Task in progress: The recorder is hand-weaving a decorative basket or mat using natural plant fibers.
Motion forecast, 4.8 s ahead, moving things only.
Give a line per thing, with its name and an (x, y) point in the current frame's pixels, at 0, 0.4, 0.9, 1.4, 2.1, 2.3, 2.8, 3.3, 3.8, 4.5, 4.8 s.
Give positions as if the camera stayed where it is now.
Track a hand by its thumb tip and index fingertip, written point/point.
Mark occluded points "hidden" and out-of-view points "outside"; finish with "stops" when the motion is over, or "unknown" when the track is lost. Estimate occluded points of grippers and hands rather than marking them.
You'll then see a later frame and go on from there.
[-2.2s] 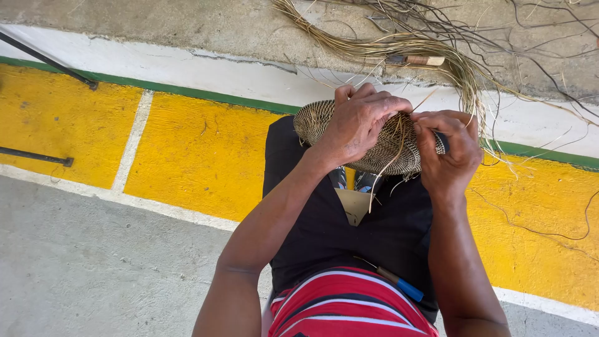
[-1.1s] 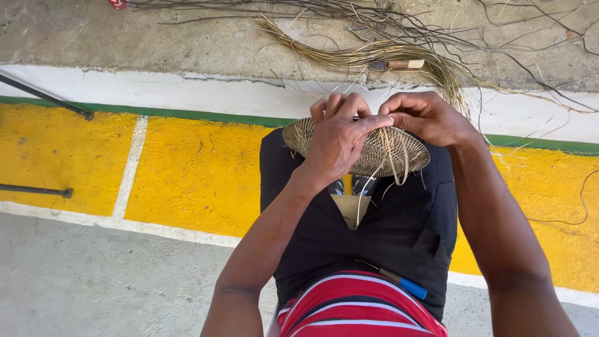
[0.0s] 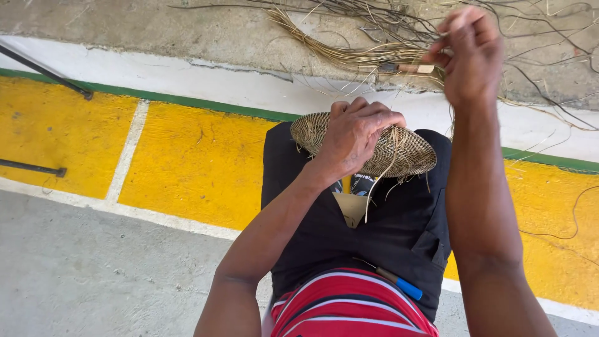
round woven fiber mat: (365, 145) (363, 144) (366, 148) (369, 146) (368, 146) (368, 145) (373, 148) (381, 150) stops
thin tan weaving strand: (419, 80) (441, 127) (447, 71) (468, 96) (463, 102) (468, 104) (438, 143) (432, 152) (434, 157) (427, 108) (411, 95)
left hand: (383, 132)/(403, 126) (383, 130)/(402, 123) (383, 122)/(392, 107) (375, 125)/(399, 116) (373, 123)/(398, 114) (376, 123)/(398, 114) (378, 129)/(399, 122) (385, 136)/(408, 127) (382, 139)/(409, 129) (379, 141)/(403, 132) (382, 141)/(401, 134)
right hand: (456, 19)/(447, 25) (417, 95)/(415, 99) (432, 42)/(426, 46) (419, 131)/(438, 121) (401, 131)/(410, 131) (401, 130)/(409, 129) (411, 128)/(411, 118) (400, 127)/(392, 122) (401, 130)/(394, 125) (394, 97)/(397, 111) (402, 27)/(405, 49)

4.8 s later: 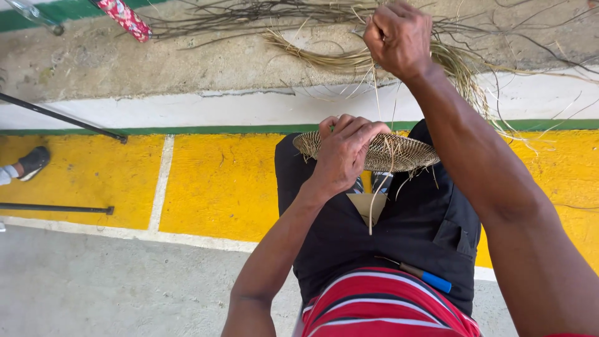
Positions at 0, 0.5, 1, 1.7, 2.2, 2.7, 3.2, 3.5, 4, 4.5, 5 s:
round woven fiber mat: (369, 152) (359, 139) (350, 93) (339, 122) (327, 126) (328, 119) (367, 139) (388, 152) (387, 157) stops
small wooden-handled knife: (396, 60) (396, 60) (396, 60) (396, 60) (390, 67) (399, 99) (415, 152) (394, 183) (397, 184) (410, 180) (422, 184)
thin tan weaving strand: (377, 94) (408, 241) stops
left hand: (370, 139)/(387, 130) (353, 108)/(367, 93) (364, 145)/(339, 116) (312, 131)/(310, 118) (302, 141)/(301, 125) (311, 142)/(308, 125) (370, 167)/(363, 143) (381, 185)/(380, 162) (383, 188)/(381, 167) stops
right hand: (376, 20)/(385, 41) (406, 133)/(393, 120) (370, 139)/(374, 115) (336, 181)/(328, 145) (398, 66)/(390, 68) (408, 52)/(412, 56) (411, 158)/(424, 149) (389, 192)/(401, 179) (393, 196)/(408, 178) (409, 191)/(426, 173) (415, 189)/(427, 179)

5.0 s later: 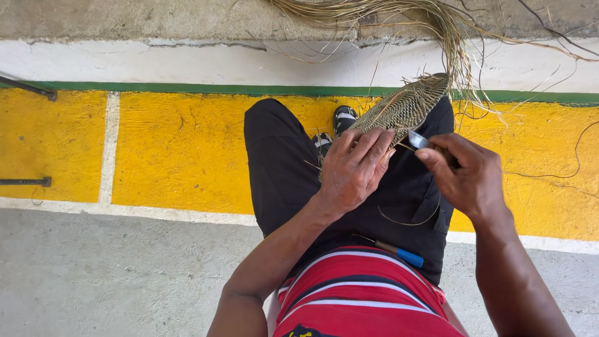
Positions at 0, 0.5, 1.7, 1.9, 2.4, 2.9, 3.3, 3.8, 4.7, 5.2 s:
round woven fiber mat: (391, 117) (393, 119) (396, 117) (396, 117) (393, 105) (393, 104) (392, 103) (390, 101) (394, 114) (395, 116)
small wooden-handled knife: (431, 149) (408, 151) (408, 148) (407, 149) (440, 140) (450, 141) (442, 137) (434, 139) (424, 146) (411, 145)
left hand: (390, 155)/(392, 129) (387, 155)/(390, 130) (388, 154)/(391, 131) (388, 153)/(391, 129) (381, 135)/(380, 113) (379, 133)/(379, 112) (377, 133)/(377, 113) (373, 131)/(376, 111) (391, 145)/(389, 126) (391, 147)/(393, 131)
right hand: (418, 154)/(431, 143) (398, 163)/(413, 147) (399, 161)/(413, 143) (397, 162)/(411, 144) (418, 148)/(433, 124) (467, 117)/(461, 113) (455, 123)/(455, 119) (443, 125)/(443, 123) (406, 149)/(419, 135) (397, 153)/(408, 141)

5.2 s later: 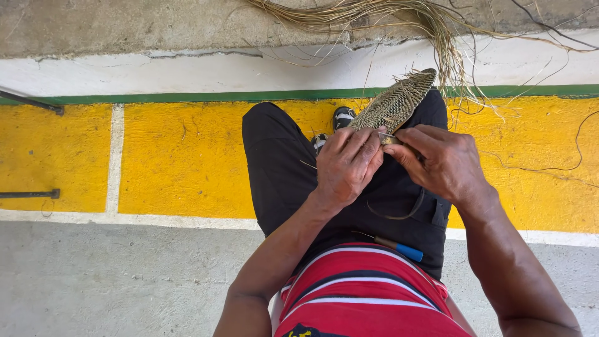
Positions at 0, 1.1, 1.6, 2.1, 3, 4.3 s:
small wooden-handled knife: (400, 142) (529, 72) (406, 149) (408, 149) (421, 144) (397, 151)
left hand: (382, 145)/(382, 130) (367, 148)/(366, 132) (384, 152)/(383, 138) (386, 156)/(385, 142) (388, 160)/(390, 141) (374, 150)/(375, 133)
right hand: (388, 151)/(398, 138) (516, 80)/(510, 91) (396, 156)/(417, 105) (400, 159)/(417, 101) (417, 155)/(417, 102) (388, 163)/(394, 118)

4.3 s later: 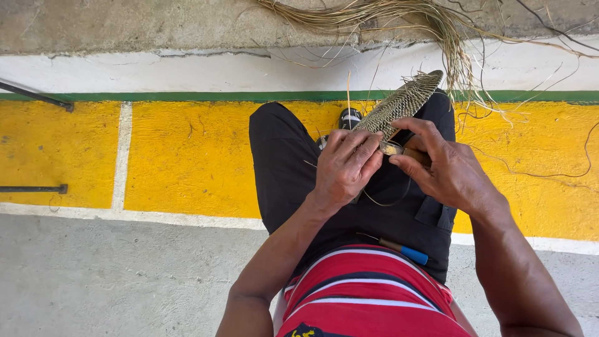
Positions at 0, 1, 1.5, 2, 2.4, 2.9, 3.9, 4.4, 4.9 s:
round woven fiber mat: (388, 115) (389, 117) (389, 118) (389, 118) (390, 119) (335, 108) (283, 119) (306, 88) (327, 124)
small wooden-handled knife: (403, 152) (408, 151) (463, 132) (407, 154) (421, 141) (463, 77) (373, 19) (384, 27) (384, 27)
left hand: (380, 151)/(381, 134) (383, 155)/(383, 138) (380, 151)/(378, 139) (381, 154)/(381, 142) (383, 154)/(382, 142) (308, 131)/(300, 120) (256, 145)/(247, 136) (300, 112)/(291, 101) (352, 159)/(352, 134)
right hand: (394, 163)/(400, 119) (404, 162)/(399, 127) (450, 140)/(459, 99) (401, 166)/(407, 132) (411, 152)/(409, 129) (451, 84)/(452, 69) (370, 20)/(369, 18) (333, 139)/(328, 119) (375, 140)/(368, 119)

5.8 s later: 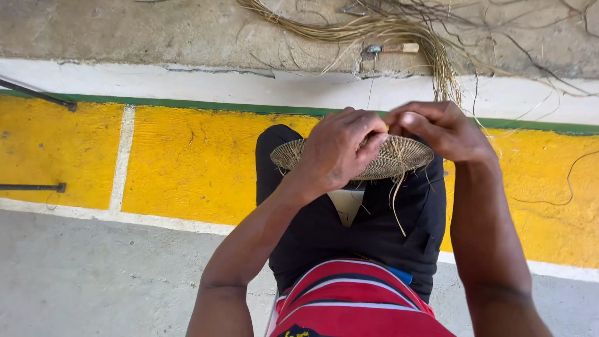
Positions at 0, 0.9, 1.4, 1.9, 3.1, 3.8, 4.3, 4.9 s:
round woven fiber mat: (356, 156) (350, 151) (344, 154) (344, 152) (356, 153) (363, 153) (354, 152) (353, 153)
thin tan weaving strand: (397, 192) (531, 173) (410, 95) (413, 103) (436, 108) (458, 59) (433, 120) (417, 105)
left hand: (384, 144)/(377, 137) (381, 123)/(387, 117) (373, 129)/(387, 119) (371, 131)/(384, 117) (374, 145)/(388, 134) (373, 139)/(385, 129) (374, 131)/(380, 125) (371, 132)/(377, 125)
right hand: (407, 119)/(388, 121) (544, 157)/(538, 133) (399, 132)/(407, 131) (391, 133)/(397, 131) (392, 121)/(382, 114) (405, 11)/(397, 12) (408, 141)/(417, 123) (387, 143)/(397, 136)

